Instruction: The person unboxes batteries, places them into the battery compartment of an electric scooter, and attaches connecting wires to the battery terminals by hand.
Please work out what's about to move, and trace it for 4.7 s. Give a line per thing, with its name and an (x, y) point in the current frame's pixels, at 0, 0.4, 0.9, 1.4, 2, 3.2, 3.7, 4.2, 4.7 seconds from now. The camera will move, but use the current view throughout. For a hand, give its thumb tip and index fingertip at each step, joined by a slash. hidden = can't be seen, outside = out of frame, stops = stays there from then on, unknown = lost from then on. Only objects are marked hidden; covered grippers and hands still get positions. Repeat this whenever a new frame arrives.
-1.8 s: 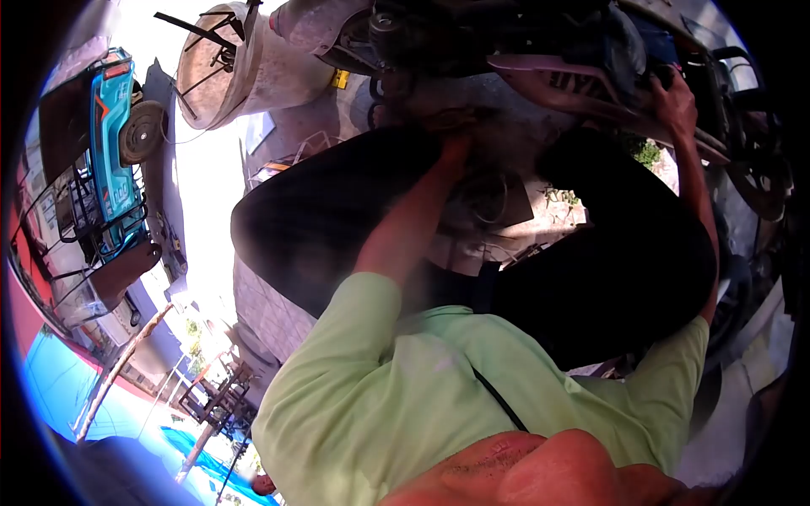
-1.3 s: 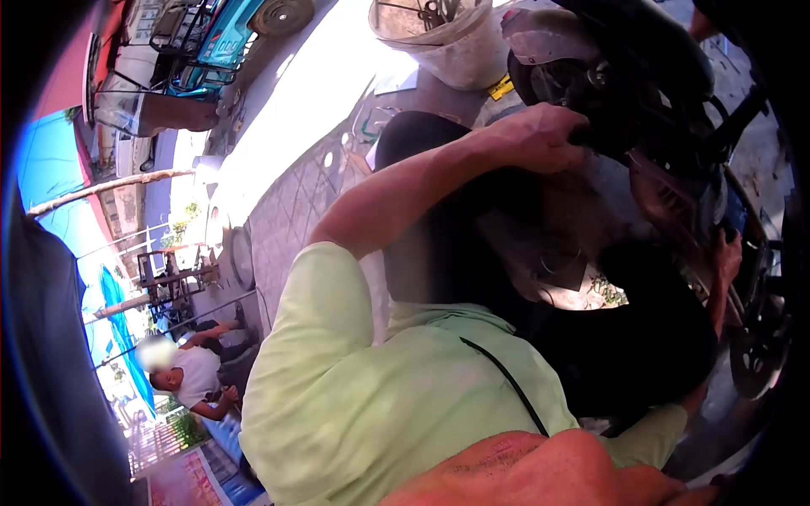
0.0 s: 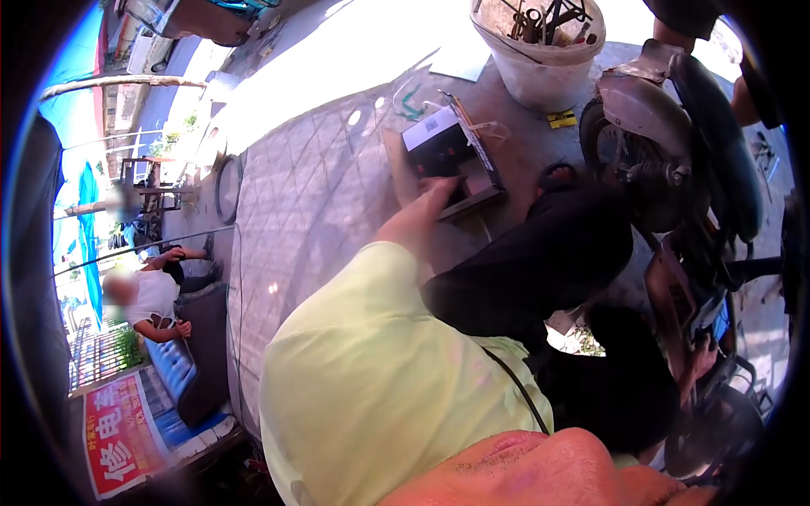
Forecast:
black rectangular battery: (434, 167) (435, 167) (448, 170) (443, 169) (699, 389) (659, 347) (640, 339) (652, 304) (640, 322)
left hand: (460, 177)/(422, 182) (463, 181)/(416, 184) (446, 166)/(431, 162) (419, 167)/(434, 135) (654, 399)/(739, 342) (670, 286)/(678, 322) (659, 286)/(661, 315) (650, 272)/(658, 294) (650, 268)/(656, 291)
right hand: (709, 334)/(709, 333) (709, 333)/(710, 331) (710, 332)/(712, 327) (745, 361)/(749, 347) (726, 383)/(723, 336) (697, 341)/(680, 313) (691, 322)/(677, 290) (692, 307)/(671, 280) (688, 306)/(666, 282)

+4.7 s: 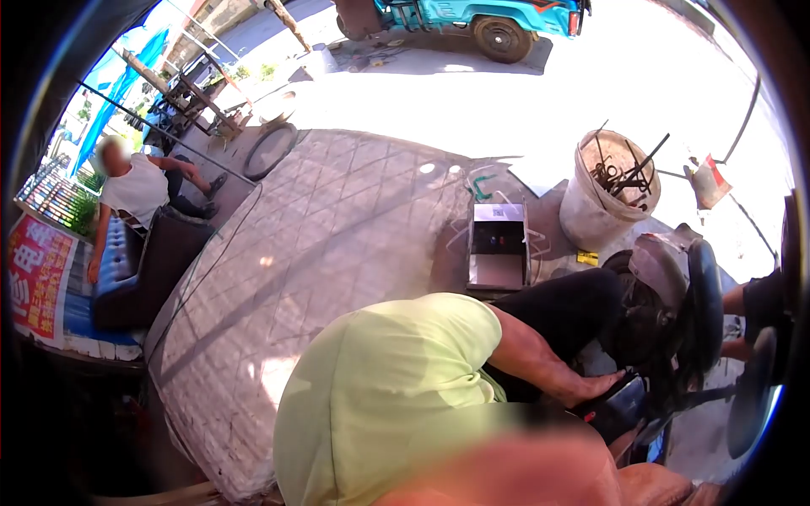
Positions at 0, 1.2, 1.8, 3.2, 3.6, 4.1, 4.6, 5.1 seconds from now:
black rectangular battery: (615, 406) (645, 408) (664, 456) (653, 459) (664, 461) (629, 463) (636, 453) (637, 454)
left hand: (634, 367)/(628, 391) (629, 390)/(620, 395) (628, 433)/(634, 423) (633, 421)/(635, 410) (638, 410)/(638, 399) (633, 417)/(632, 408) (627, 417)/(627, 408) (625, 419)/(625, 410)
right hand: (649, 405)/(634, 389) (630, 418)/(649, 411) (640, 477)/(674, 458) (635, 482)/(658, 458) outside/(684, 503) (633, 478)/(626, 487) (640, 465)/(634, 466) (654, 455)/(653, 448)

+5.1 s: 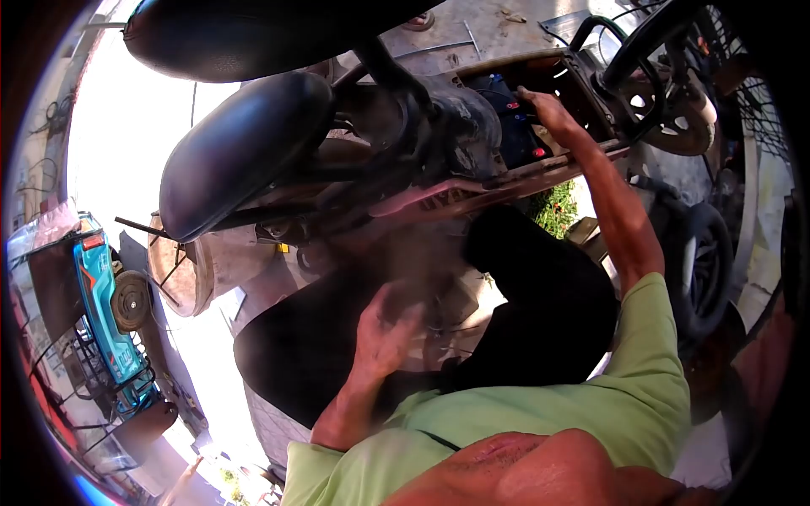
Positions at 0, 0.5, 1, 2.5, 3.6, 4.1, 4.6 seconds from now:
left hand: (420, 309)/(413, 284) (430, 326)/(422, 298) (437, 330)/(431, 305) (380, 312)/(371, 292) (419, 271)/(416, 268) (444, 280)/(444, 274) (469, 300)/(467, 278)
right hand: (524, 91)/(512, 88) (516, 97)/(515, 88) (523, 128)/(525, 121) (532, 136)/(519, 123) (456, 290)/(445, 252) (538, 207)/(521, 170) (501, 239)/(491, 206)

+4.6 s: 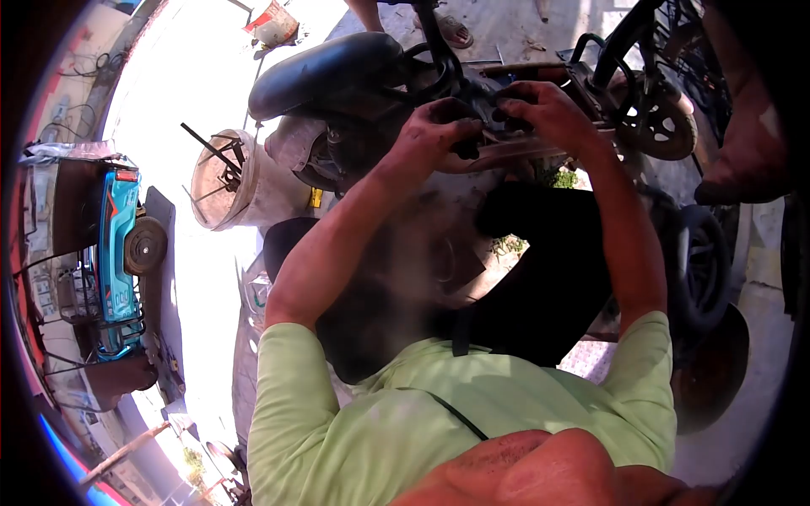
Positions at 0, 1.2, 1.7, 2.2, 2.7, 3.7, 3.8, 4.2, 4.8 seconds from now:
short black connecting wire: (487, 124) (542, 108) (536, 111) (536, 112) (536, 110) (536, 109) (536, 108) (538, 111) (537, 116)
left hand: (478, 124)/(477, 122) (519, 115)/(525, 113) (524, 109)/(525, 111) (525, 111)/(529, 107) (527, 109)/(532, 106) (528, 110)/(530, 108) (528, 109)/(530, 108) (525, 109)/(530, 103) (520, 113)/(527, 111)
right hand: (498, 104)/(493, 99) (547, 108)/(546, 104) (539, 112)/(541, 107) (538, 112)/(541, 108) (539, 112)/(541, 106) (541, 112)/(542, 107) (541, 111)/(542, 106) (540, 110)/(544, 110) (543, 118)/(544, 116)

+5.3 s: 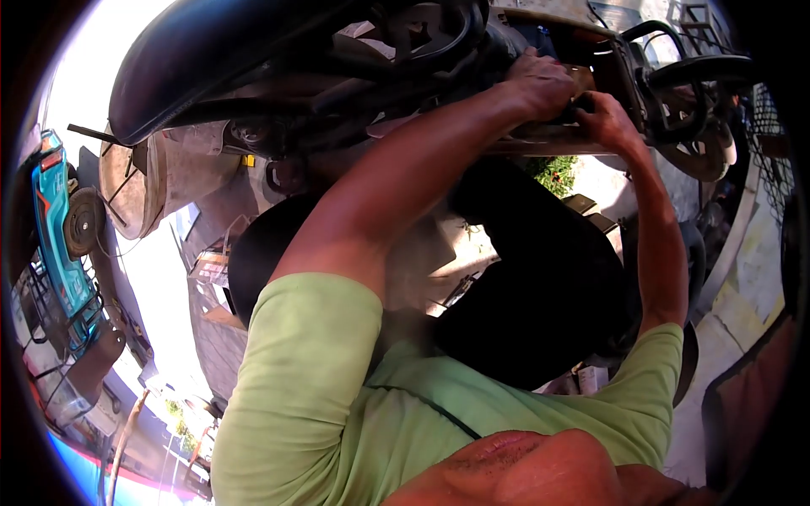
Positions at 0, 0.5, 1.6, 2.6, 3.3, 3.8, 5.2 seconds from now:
left hand: (556, 100)/(559, 99) (556, 102)/(561, 101) (563, 179)/(581, 151) (458, 317)/(481, 297) (447, 319)/(468, 300) (448, 321)/(472, 299) (439, 321)/(464, 295)

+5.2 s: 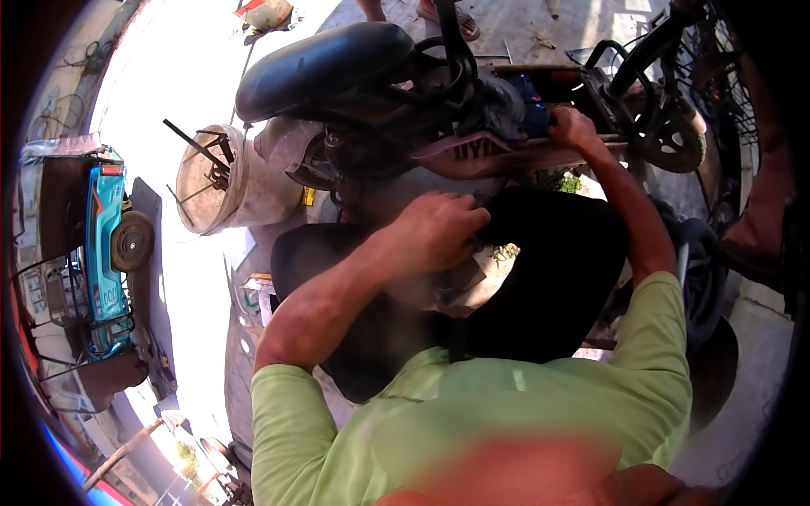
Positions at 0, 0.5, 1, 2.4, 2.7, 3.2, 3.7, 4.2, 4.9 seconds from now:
black rectangular battery: hidden hidden hidden (283, 305) (283, 305) (279, 303) (284, 311) (314, 320) (304, 314)
open cardboard battery box: (262, 297) (262, 297) (262, 297) (296, 306) (298, 302) (300, 303) (300, 303) (296, 305) (272, 311)
left hand: (465, 247)/(481, 222) (463, 249)/(480, 223) (461, 250)/(474, 225) (274, 321)/(275, 319) (291, 304)/(288, 306) (268, 296)/(260, 301) (262, 290)/(260, 292) (293, 302)/(286, 303) (338, 285)/(338, 287)
right hand: (552, 126)/(556, 119) (551, 126)/(556, 120) (553, 127)/(555, 122) (609, 144)/(604, 139) (536, 90)/(532, 77) (468, 159)/(462, 147) (473, 154)/(467, 140) (445, 157)/(435, 150) (446, 242)/(433, 216)

